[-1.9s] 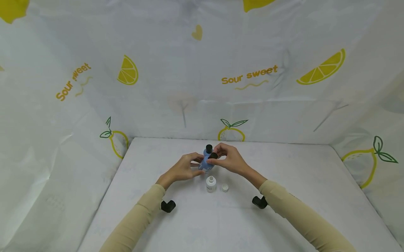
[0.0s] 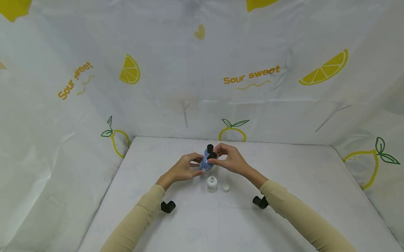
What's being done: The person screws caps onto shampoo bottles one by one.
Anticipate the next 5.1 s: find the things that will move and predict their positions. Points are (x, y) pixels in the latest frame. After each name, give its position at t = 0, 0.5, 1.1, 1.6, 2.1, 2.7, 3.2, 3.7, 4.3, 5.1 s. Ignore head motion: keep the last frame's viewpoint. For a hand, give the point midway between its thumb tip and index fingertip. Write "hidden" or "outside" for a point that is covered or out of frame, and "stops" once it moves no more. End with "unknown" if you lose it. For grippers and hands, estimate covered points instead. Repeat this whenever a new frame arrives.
left hand: (209, 167) (209, 167) (209, 168) (208, 167) (209, 168) (212, 170) (213, 171) (206, 178) (217, 187) (214, 183)
right hand: (216, 159) (215, 158) (215, 160) (215, 159) (215, 159) (225, 157) (228, 159) (229, 163) (232, 172) (230, 187)

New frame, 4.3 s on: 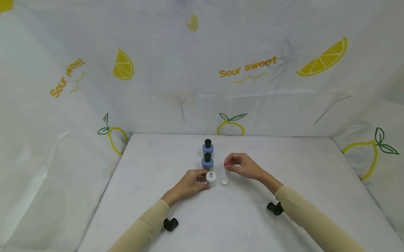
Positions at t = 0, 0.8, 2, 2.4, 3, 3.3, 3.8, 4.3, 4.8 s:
white bottle cap: (225, 182) (224, 179) (220, 168) (215, 167) stops
left hand: (216, 182) (212, 178) stops
right hand: (230, 167) (228, 182) (221, 171) (218, 169) stops

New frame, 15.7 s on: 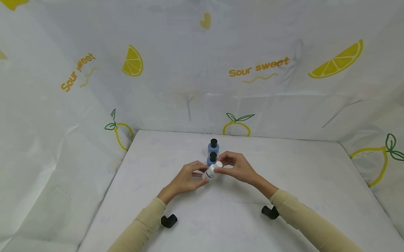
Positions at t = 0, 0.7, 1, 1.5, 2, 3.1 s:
white bottle cap: (218, 165) (218, 166) (218, 166) (217, 167) (217, 167) (216, 173)
right hand: (221, 168) (219, 169) (219, 170) (219, 171) (219, 171) (230, 161)

